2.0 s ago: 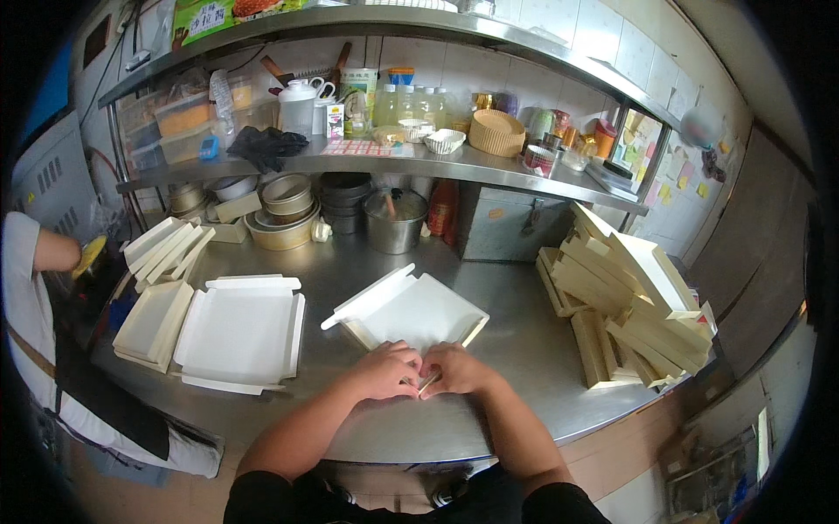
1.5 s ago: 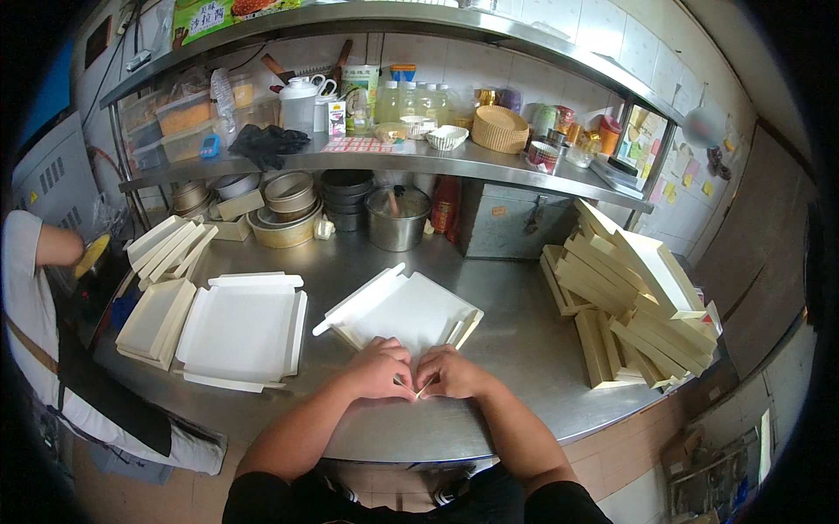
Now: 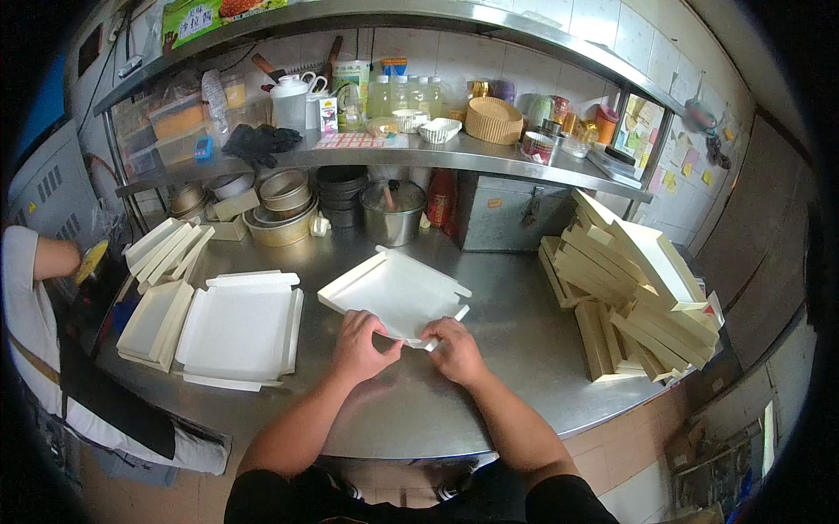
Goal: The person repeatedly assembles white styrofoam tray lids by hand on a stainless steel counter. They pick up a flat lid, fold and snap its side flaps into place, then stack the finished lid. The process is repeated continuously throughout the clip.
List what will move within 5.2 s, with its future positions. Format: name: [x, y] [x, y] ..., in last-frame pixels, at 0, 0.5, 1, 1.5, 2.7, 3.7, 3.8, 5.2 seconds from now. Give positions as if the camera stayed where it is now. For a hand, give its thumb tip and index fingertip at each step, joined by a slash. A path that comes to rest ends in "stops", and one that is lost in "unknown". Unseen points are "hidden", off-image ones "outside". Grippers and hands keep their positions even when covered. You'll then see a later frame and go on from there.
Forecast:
white and cream square tray lid: [396, 296] [425, 309] [419, 307] [436, 319] [408, 327] [414, 321] stops
left hand: [397, 343]/[379, 334] [405, 370]/[396, 358] [400, 356]/[392, 352] [409, 380]/[406, 374] [398, 400]/[396, 388] [396, 393]/[398, 391] [396, 392]/[397, 390] [399, 356]/[385, 334]
right hand: [426, 351]/[424, 337] [421, 357]/[418, 351] [434, 349]/[438, 341] [422, 377]/[421, 371] [423, 400]/[419, 394] [416, 398]/[406, 392] [416, 398]/[406, 392] [446, 338]/[454, 322]

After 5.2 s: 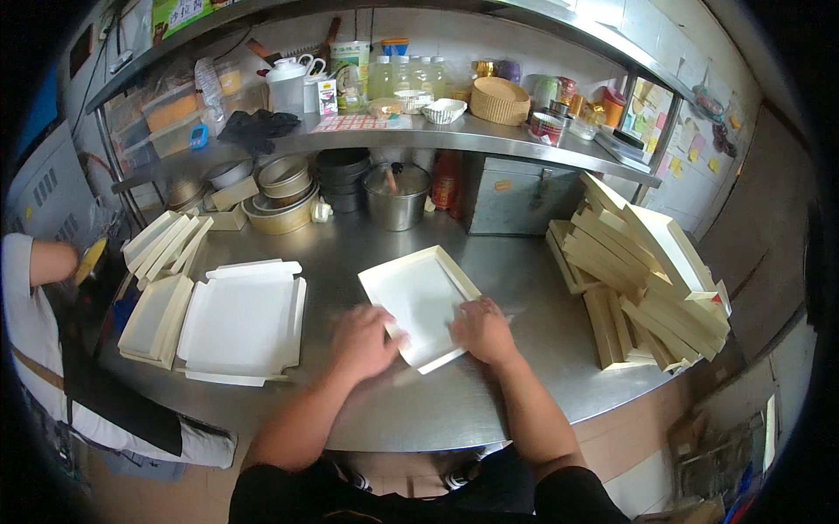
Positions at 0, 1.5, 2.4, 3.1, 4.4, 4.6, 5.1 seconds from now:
white and cream square tray lid: [423, 304] [427, 284] [417, 291] [386, 306] [401, 306] [401, 305] [415, 300]
left hand: [404, 345]/[389, 322] [400, 339]/[405, 331] [407, 357]/[408, 342] [392, 378]/[396, 359] [403, 379]/[395, 368] [408, 378]/[402, 362] [400, 349]/[396, 342]
right hand: [451, 325]/[459, 308] [432, 329]/[427, 322] [418, 355]/[419, 347] [420, 371]/[416, 360] [418, 377]/[414, 362] [417, 375]/[416, 361] [420, 351]/[427, 343]

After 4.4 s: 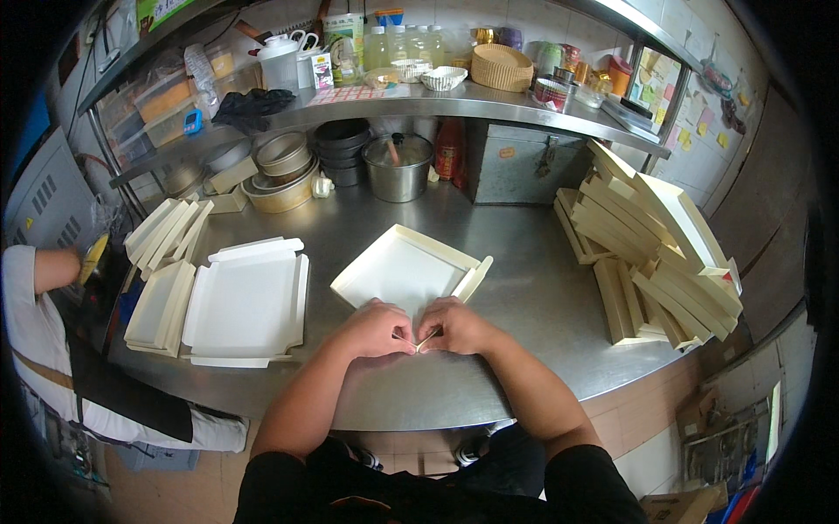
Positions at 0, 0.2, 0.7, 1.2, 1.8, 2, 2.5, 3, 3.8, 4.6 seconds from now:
white and cream square tray lid: [408, 279] [408, 278] [422, 272] [406, 271] [411, 272] [414, 271] [410, 271] [413, 272] [428, 273] [152, 302]
left hand: [411, 354]/[403, 343] [416, 353]/[410, 337] [407, 324]/[404, 316] [401, 330]/[397, 323] [413, 335]/[405, 326] [418, 333]/[406, 325] [410, 343]/[409, 336] [413, 344]/[404, 334] [416, 343]/[410, 333] [146, 342]/[144, 335]
right hand: [426, 352]/[422, 337] [426, 349]/[424, 336] [428, 325]/[436, 317] [436, 336]/[425, 315] [441, 338]/[427, 318] [437, 335]/[430, 315] [427, 339]/[421, 320] [426, 348]/[415, 327] [426, 340]/[424, 330] [439, 300]/[435, 291]

